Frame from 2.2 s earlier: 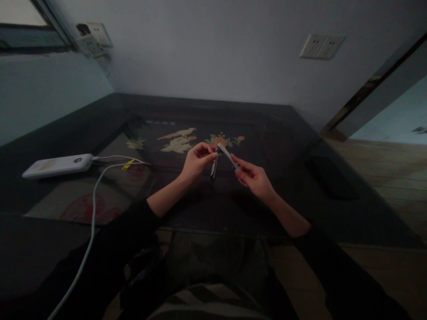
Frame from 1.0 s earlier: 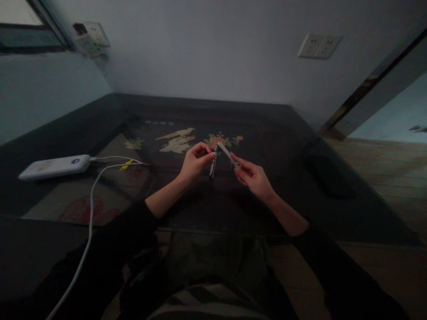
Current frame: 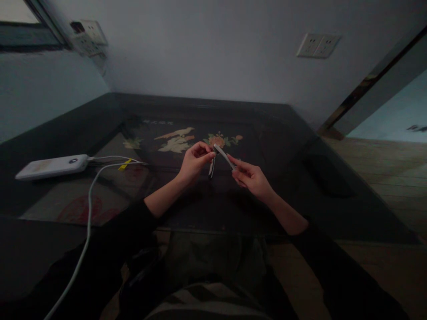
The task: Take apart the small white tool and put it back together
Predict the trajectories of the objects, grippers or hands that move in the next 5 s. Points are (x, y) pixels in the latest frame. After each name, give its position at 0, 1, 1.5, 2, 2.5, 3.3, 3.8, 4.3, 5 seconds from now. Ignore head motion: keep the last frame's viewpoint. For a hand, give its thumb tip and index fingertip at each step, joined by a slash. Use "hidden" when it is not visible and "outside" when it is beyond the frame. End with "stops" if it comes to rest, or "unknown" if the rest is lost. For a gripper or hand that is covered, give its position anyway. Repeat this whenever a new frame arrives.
slim white tool: (225, 156) (224, 158) (227, 154) (223, 158) (227, 153) (225, 156) (226, 156) (225, 156) (237, 146)
right hand: (231, 172)/(225, 156) (231, 174)/(224, 157) (232, 170)/(227, 154) (231, 175)/(223, 158) (233, 169)/(228, 153) (232, 172)/(226, 156) (233, 172)/(227, 156) (232, 173)/(225, 157) (232, 162)/(232, 150)

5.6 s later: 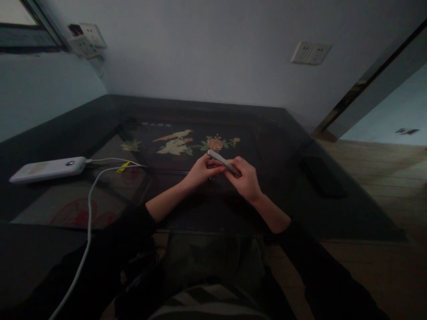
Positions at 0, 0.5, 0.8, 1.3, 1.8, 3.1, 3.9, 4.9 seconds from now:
slim white tool: (222, 161) (228, 160) (232, 155) (240, 152) (241, 153) (234, 160) (227, 151) (223, 152)
small black tool attachment: (223, 160) (227, 165) (228, 164) (229, 162) (228, 165) (228, 169) (214, 147) (213, 150)
left hand: (227, 170)/(221, 160) (226, 166)/(221, 161) (224, 164)/(219, 158) (224, 161)/(223, 159) (223, 163)/(226, 163) (225, 169)/(226, 164) (213, 152)/(208, 145) (214, 153)/(208, 147)
right hand: (225, 169)/(222, 167) (227, 168)/(226, 168) (230, 164)/(230, 165) (230, 164)/(231, 163) (228, 166)/(229, 166) (227, 169)/(226, 167) (234, 164)/(228, 153) (232, 165)/(225, 153)

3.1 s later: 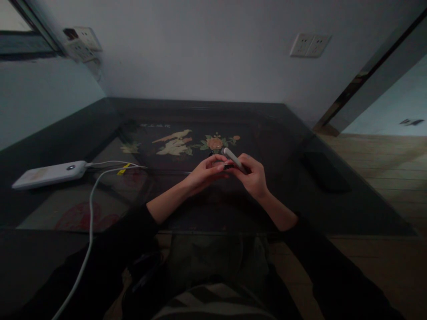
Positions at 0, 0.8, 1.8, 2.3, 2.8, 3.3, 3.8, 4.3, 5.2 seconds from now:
slim white tool: (234, 158) (226, 149) (223, 151) (218, 158) (220, 154) (223, 152) (219, 157) (223, 153) (218, 157)
small black tool attachment: (228, 167) (212, 146) (212, 149) (213, 147) (211, 150) (213, 147) (211, 149) stops
left hand: (224, 167)/(226, 162) (212, 151)/(207, 144) (213, 152)/(206, 146) stops
right hand: (227, 168)/(226, 165) (233, 163)/(227, 151) (232, 163)/(224, 151) (228, 170)/(219, 157) (228, 166)/(221, 154) (230, 165)/(225, 151) (226, 169)/(220, 156) (228, 166)/(222, 153) (225, 171)/(218, 157)

